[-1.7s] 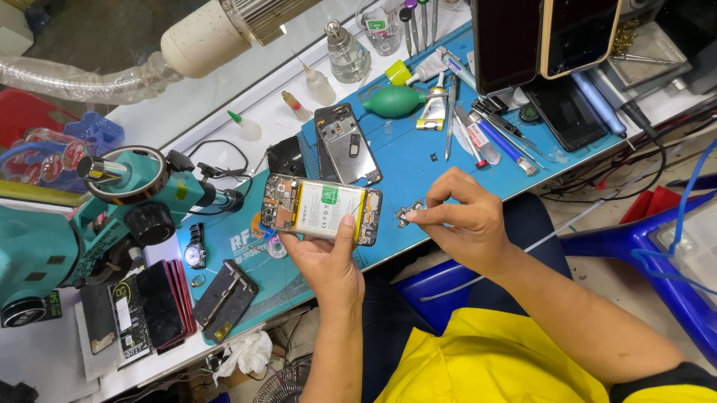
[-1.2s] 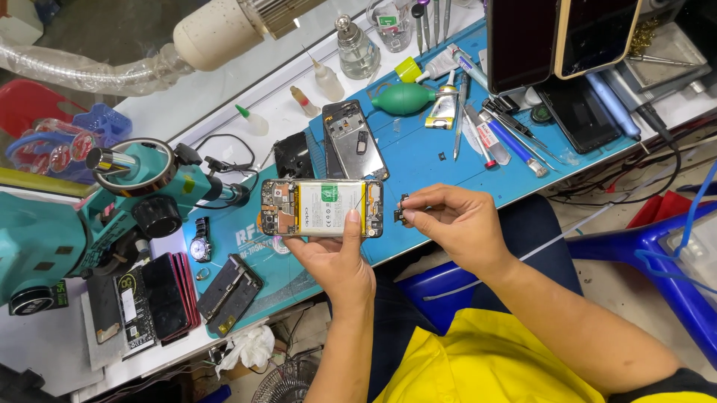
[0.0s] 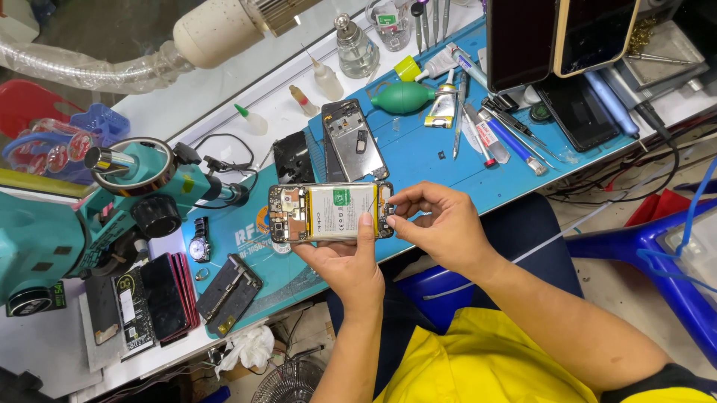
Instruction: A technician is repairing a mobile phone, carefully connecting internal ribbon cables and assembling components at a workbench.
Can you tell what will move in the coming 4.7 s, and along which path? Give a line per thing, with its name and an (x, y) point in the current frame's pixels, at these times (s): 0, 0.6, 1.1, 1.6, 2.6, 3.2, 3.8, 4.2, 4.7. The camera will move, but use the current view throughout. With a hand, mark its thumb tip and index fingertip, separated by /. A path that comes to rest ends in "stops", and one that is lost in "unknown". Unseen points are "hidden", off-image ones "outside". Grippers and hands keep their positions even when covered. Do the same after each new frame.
opened phone with exposed battery: (330, 212) (332, 213) (333, 212) (340, 207) (347, 217) (372, 218) (362, 193) (358, 190) (356, 190)
small charging port circuit board: (385, 213) (385, 211) (388, 211) (393, 210) (399, 223) (391, 239) (400, 206) (396, 201) (395, 201)
blue-handled brush tool: (512, 142) (512, 142) (512, 142) (512, 142) (512, 142) (512, 142) (506, 134) (506, 132) (475, 150)
left hand: (369, 213)/(289, 212) (369, 212)/(294, 210) (372, 211)/(295, 208) (368, 216)/(301, 208) (336, 237)/(299, 208) (336, 231)/(366, 202) (379, 208)/(341, 191) (386, 211)/(336, 191) (381, 209)/(334, 190)
right hand: (391, 221)/(392, 202) (389, 222)/(392, 184) (388, 224)/(384, 208) (391, 223)/(389, 208) (394, 234)/(390, 219) (390, 240)/(392, 234) (518, 152)/(528, 148) (520, 150)/(525, 148) (485, 160)/(468, 133)

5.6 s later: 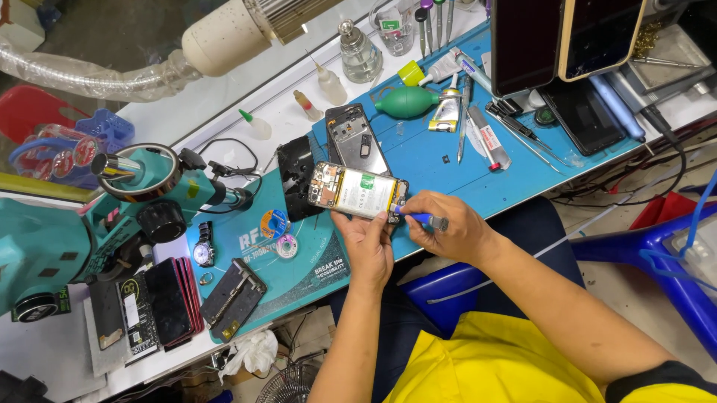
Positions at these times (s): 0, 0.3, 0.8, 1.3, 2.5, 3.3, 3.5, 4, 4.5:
blue-handled brush tool: (423, 218) (438, 199) (423, 213) (499, 127) (515, 143) stops
light gray charging cable: (542, 250) (542, 250) (542, 250) (542, 250) (542, 250) (542, 250) (542, 250) (542, 250) (612, 227)
left hand: (384, 212)/(335, 194) (386, 211)/(335, 193) (384, 210)/(331, 193) (385, 213)/(332, 192) (347, 214)/(323, 192) (342, 211)/(319, 189) (348, 211)/(326, 189) (364, 213)/(332, 191) (388, 219)/(328, 196)
right hand: (405, 216)/(403, 212) (420, 195)/(418, 191) (408, 209)/(409, 207) (465, 157)/(484, 167) (386, 224)/(384, 218) (386, 228)/(381, 212) (424, 203)/(415, 180) (420, 210)/(408, 200) (501, 271)/(492, 273)

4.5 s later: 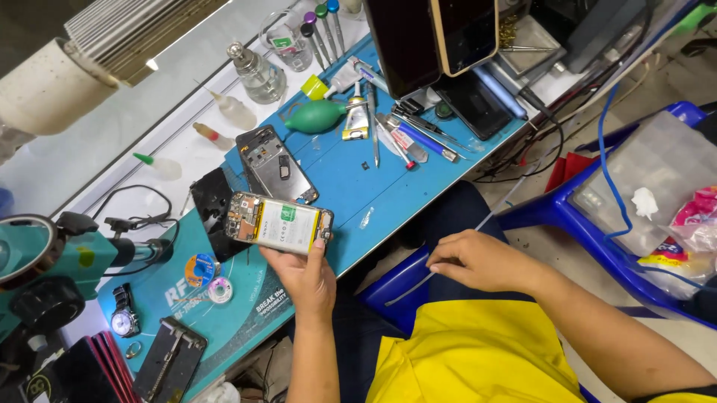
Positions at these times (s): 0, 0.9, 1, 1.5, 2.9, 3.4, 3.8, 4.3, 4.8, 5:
opened phone with exposed battery: (280, 224) (269, 237) (269, 233) (259, 241) (233, 249) (239, 240) (250, 240) (273, 246) (327, 241) (328, 241)
light gray charging cable: (491, 215) (448, 262) (448, 275) (395, 303) outside outside (264, 358) outside outside outside
left hand: (319, 238)/(252, 228) (280, 252)/(264, 227) (293, 248)/(258, 227) (300, 250)/(236, 236) (283, 262)/(210, 243) (298, 259)/(224, 236) (307, 253)/(239, 237) (297, 262)/(260, 233) (349, 269)/(319, 228) (351, 268)/(322, 229)
right hand: (435, 264)/(428, 267) (367, 302)/(355, 300) (360, 270)/(346, 261) (329, 250)/(321, 250) (328, 247)/(314, 253) (330, 244)/(323, 252) (329, 246)/(314, 215) (333, 242)/(308, 224) (319, 208)/(312, 208) (319, 209)/(316, 209)

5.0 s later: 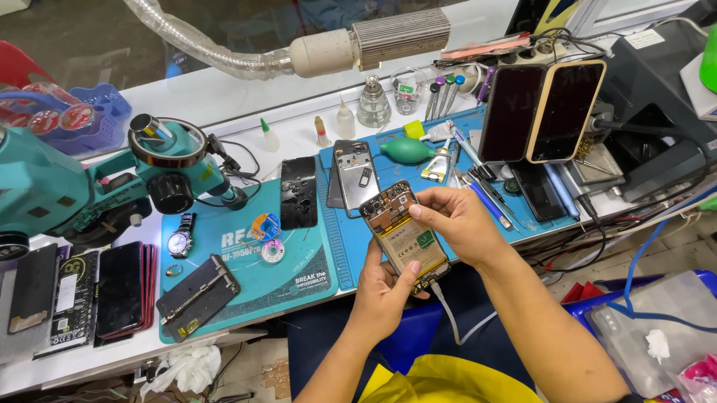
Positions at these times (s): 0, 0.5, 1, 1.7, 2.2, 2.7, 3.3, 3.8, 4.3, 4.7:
opened phone with exposed battery: (404, 236) (404, 235) (401, 235) (388, 208) stops
light gray charging cable: (459, 338) (463, 336) (459, 334) (440, 291) (427, 263) (437, 275) (442, 281) (443, 281) (445, 282) (426, 262)
left hand: (417, 264)/(402, 226) (416, 262)/(399, 226) (410, 258)/(390, 225) (360, 234)/(333, 207) (360, 232)/(330, 203) (363, 233)/(332, 203) (364, 235)/(334, 204) stops
right hand: (410, 209)/(403, 210) (414, 211)/(403, 204) (403, 215)/(398, 195) (409, 238)/(395, 220) stops

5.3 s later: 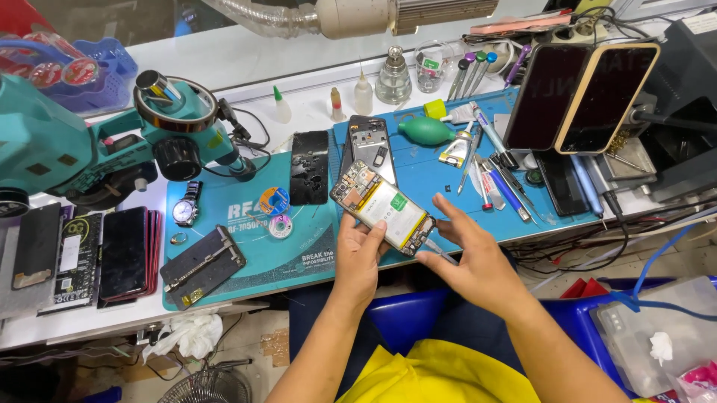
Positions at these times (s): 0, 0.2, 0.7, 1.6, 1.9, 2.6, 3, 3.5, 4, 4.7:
opened phone with exposed battery: (382, 207) (386, 205) (385, 218) (375, 226) (379, 211) (367, 203) (329, 190) (356, 191) (390, 203) (401, 201)
light gray charging cable: (445, 254) (478, 286) (529, 287) (527, 289) (528, 289) (528, 282) (519, 296) (467, 295) stops
left hand: (385, 220)/(363, 194) (387, 219)/(365, 188) (376, 210)/(366, 196) (375, 203)/(358, 196) (382, 207)/(370, 194) (408, 230)/(370, 198) (363, 219)/(321, 183) (387, 241)/(353, 194) (407, 259)/(375, 192) (413, 257)/(376, 186)
right hand: (421, 261)/(436, 197) (434, 240)/(422, 225) (417, 258)/(412, 259) (405, 264)/(400, 264) (409, 248)/(405, 253) (416, 251)/(409, 237) (393, 299)/(381, 282) (427, 236)/(417, 235) (420, 246)/(419, 246) (422, 250)/(436, 253)

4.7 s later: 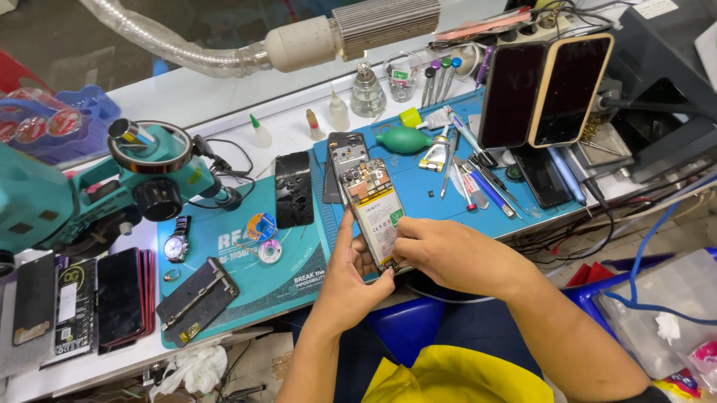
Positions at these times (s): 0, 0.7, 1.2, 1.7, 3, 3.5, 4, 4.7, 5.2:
opened phone with exposed battery: (378, 215) (362, 190) (365, 188) (368, 189) (364, 193) (358, 193) (355, 192) (359, 193) (368, 196)
left hand: (395, 269)/(352, 203) (392, 254)/(334, 181) (393, 254)/(340, 183) (394, 254)/(344, 187) (393, 245)/(335, 189) (388, 247)/(327, 189) (379, 248)/(321, 189) (382, 251)/(324, 185) (388, 246)/(328, 182)
right hand: (404, 261)/(418, 262) (406, 234)/(408, 238) (406, 232)/(413, 238) (411, 232)/(417, 241) (406, 240)/(411, 247) (402, 239)/(408, 245) (401, 238)/(407, 247) (407, 234)/(414, 244) (413, 241)/(423, 225)

